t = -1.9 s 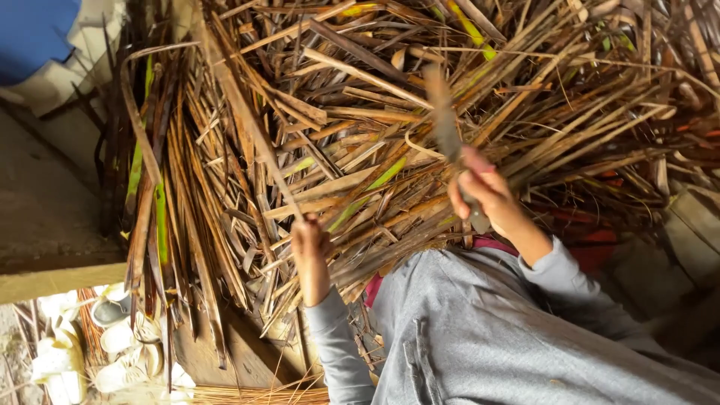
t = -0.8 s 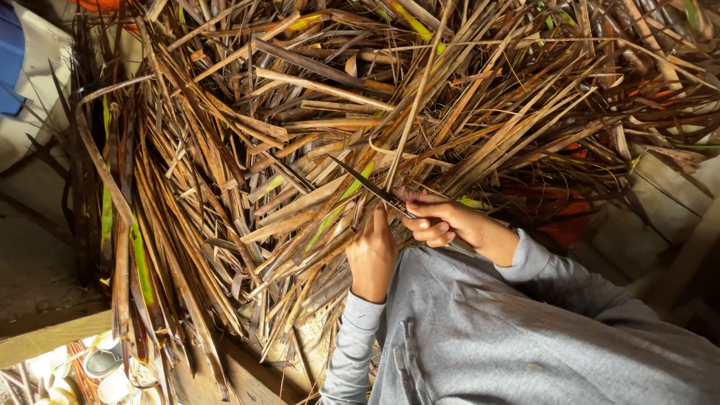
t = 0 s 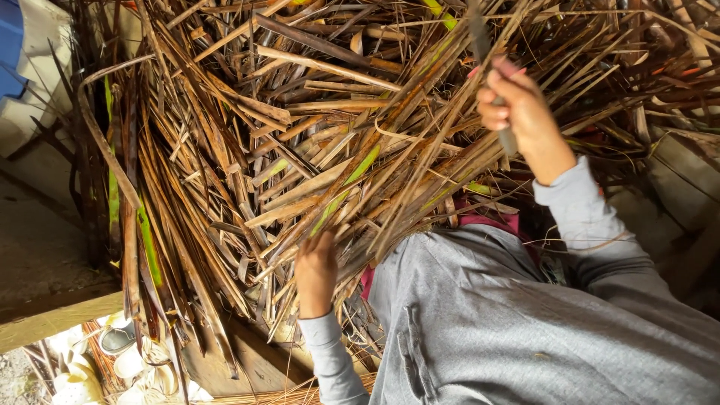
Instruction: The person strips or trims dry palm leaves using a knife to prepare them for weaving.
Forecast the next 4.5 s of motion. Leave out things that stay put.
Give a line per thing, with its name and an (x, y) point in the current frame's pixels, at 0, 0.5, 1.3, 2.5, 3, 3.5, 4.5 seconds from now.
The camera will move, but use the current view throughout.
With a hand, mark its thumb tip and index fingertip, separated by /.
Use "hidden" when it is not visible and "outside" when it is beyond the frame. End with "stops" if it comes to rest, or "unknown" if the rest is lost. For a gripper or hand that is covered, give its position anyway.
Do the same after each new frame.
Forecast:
knife with a dark blade: (486, 62) (611, 46) (368, 199) (378, 190) (388, 151) (429, 98) (481, 92)
long dry palm leaf: (433, 152) (438, 179) (367, 116) (404, 106) (401, 103) (417, 128) (290, 130)
left hand: (362, 252)/(337, 234) (242, 281)/(241, 275) (367, 196)/(370, 189) (366, 204)/(364, 187) (367, 215)/(368, 197) (355, 252)/(357, 229) (318, 231)/(320, 210)
right hand: (488, 74)/(476, 63) (638, 6)/(630, 4) (386, 208)/(377, 223) (390, 196)/(381, 197) (400, 159)/(400, 175) (440, 115)/(416, 99) (480, 106)/(470, 69)

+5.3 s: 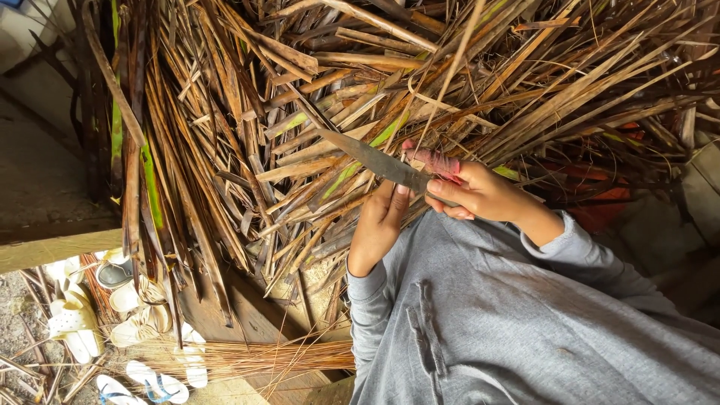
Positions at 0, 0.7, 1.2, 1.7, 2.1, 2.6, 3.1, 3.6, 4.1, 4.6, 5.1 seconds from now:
knife with a dark blade: (405, 177) (425, 171) (491, 89) (442, 142) (479, 97) (450, 148) (513, 82) (503, 91) (541, 73) (644, 55) (403, 197)
long dry palm leaf: (448, 81) (477, 92) (467, 110) (462, 91) (469, 108) (464, 94) (475, 110) (479, 108) (473, 120) (505, 136) (425, 142)
left hand: (404, 185)/(414, 201) (408, 189)/(423, 206) (399, 207)/(405, 226) (405, 200)/(413, 213) (396, 207)/(406, 226) (400, 204)/(407, 229) (380, 226)/(375, 254) (420, 191)/(429, 196) (364, 222)/(373, 226) (336, 229)/(349, 231) (392, 199)/(398, 199)
right hand: (429, 188)/(408, 182) (454, 187)/(435, 193) (506, 113)/(477, 82) (456, 151)/(441, 169) (494, 113)/(471, 114) (461, 154)/(435, 151) (532, 101)/(498, 75) (517, 109)/(491, 75) (549, 87)/(530, 47) (667, 19)/(664, 42) (425, 210)/(404, 196)

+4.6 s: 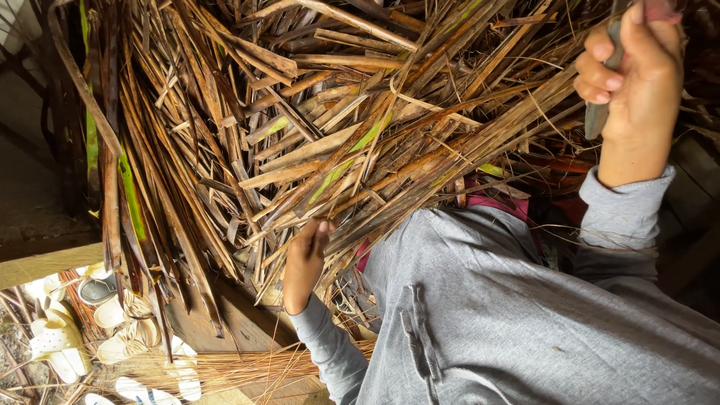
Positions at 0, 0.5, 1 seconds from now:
knife with a dark blade: (613, 45) (388, 194) (433, 121)
long dry palm leaf: (484, 129) (407, 139) (414, 141)
left hand: (322, 230)/(336, 231) (377, 197)/(383, 197) (365, 202)/(376, 206)
right hand: (633, 9)/(631, 31) (410, 206)/(389, 193) (444, 132)/(440, 159)

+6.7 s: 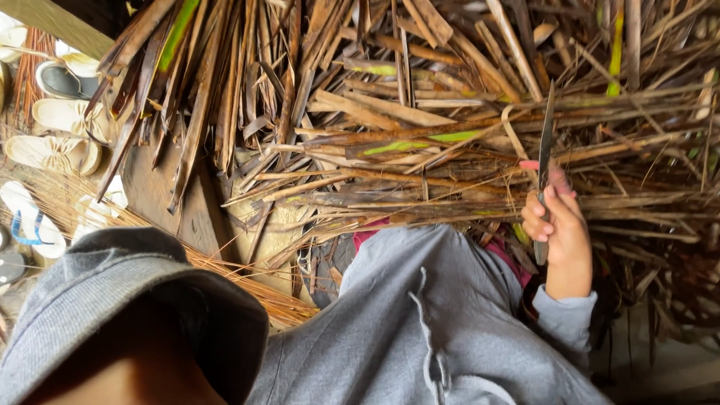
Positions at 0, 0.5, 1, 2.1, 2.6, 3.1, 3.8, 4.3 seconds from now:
knife with a dark blade: (543, 169) (541, 176) (525, 182) (672, 223) (509, 189) (527, 181) (555, 177) (475, 201)
short dry palm leaf: hidden hidden hidden hidden (520, 214) (578, 195) (490, 122) (514, 157)
right hand: (547, 189)/(535, 165) (545, 195)/(531, 166) (532, 207)/(530, 171) (661, 224)/(655, 178) (509, 223)/(504, 178) (535, 200)/(500, 205) (549, 196)/(533, 189) (486, 215)/(464, 207)

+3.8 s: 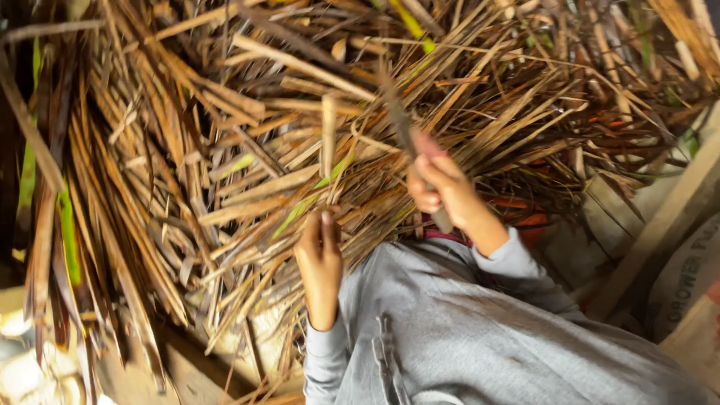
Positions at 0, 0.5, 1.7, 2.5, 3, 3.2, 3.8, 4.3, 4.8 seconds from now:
knife with a dark blade: (411, 146) (358, 214) (402, 159) (411, 150) (330, 220) (378, 173) (500, 117) (456, 122) (433, 115)
short dry palm leaf: (328, 146) (364, 159) (379, 197) (378, 190) (335, 203) (351, 206) hidden hidden hidden
left hand: (331, 218)/(345, 222) (356, 224)/(365, 226) (358, 233)/(372, 242) (351, 236)/(358, 231) (331, 247)/(330, 227) (324, 263)/(330, 243) (217, 318)/(210, 327) (194, 292)/(189, 289) (170, 285)/(177, 282)
right hand: (417, 164)/(405, 165) (372, 219)/(355, 223) (417, 169)/(396, 156) (421, 154)/(401, 152) (353, 233)/(353, 239) (384, 184)/(383, 189) (504, 99)/(495, 99) (454, 114)/(445, 106) (438, 128)/(435, 119)

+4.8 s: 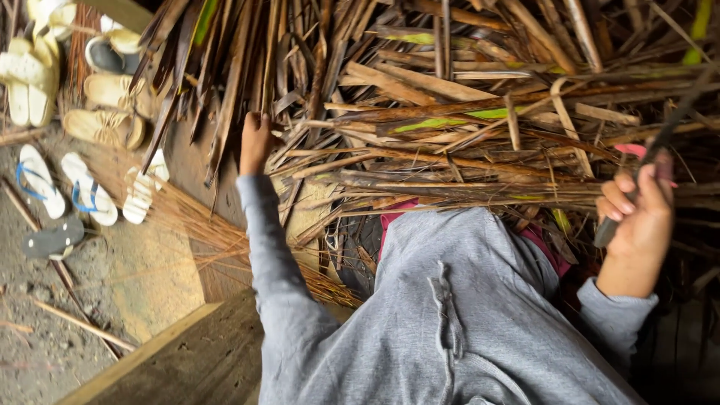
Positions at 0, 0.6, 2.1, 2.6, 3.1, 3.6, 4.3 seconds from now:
knife with a dark blade: (655, 152) (600, 170) (521, 176) (579, 150) outside (654, 191) (504, 170)
long brown palm leaf: (270, 56) outside (602, 131) (605, 133) (586, 186) outside (598, 111)
left hand: (263, 118)/(269, 120) (247, 142)/(234, 111) (484, 182)/(489, 174) (482, 185)/(489, 182) (360, 151)/(356, 142) (324, 123)/(324, 113) (481, 179)/(487, 188)
right hand: (646, 169)/(652, 157) (597, 178)/(599, 160) (530, 199)/(519, 215) (578, 169)/(563, 169) outside unknown

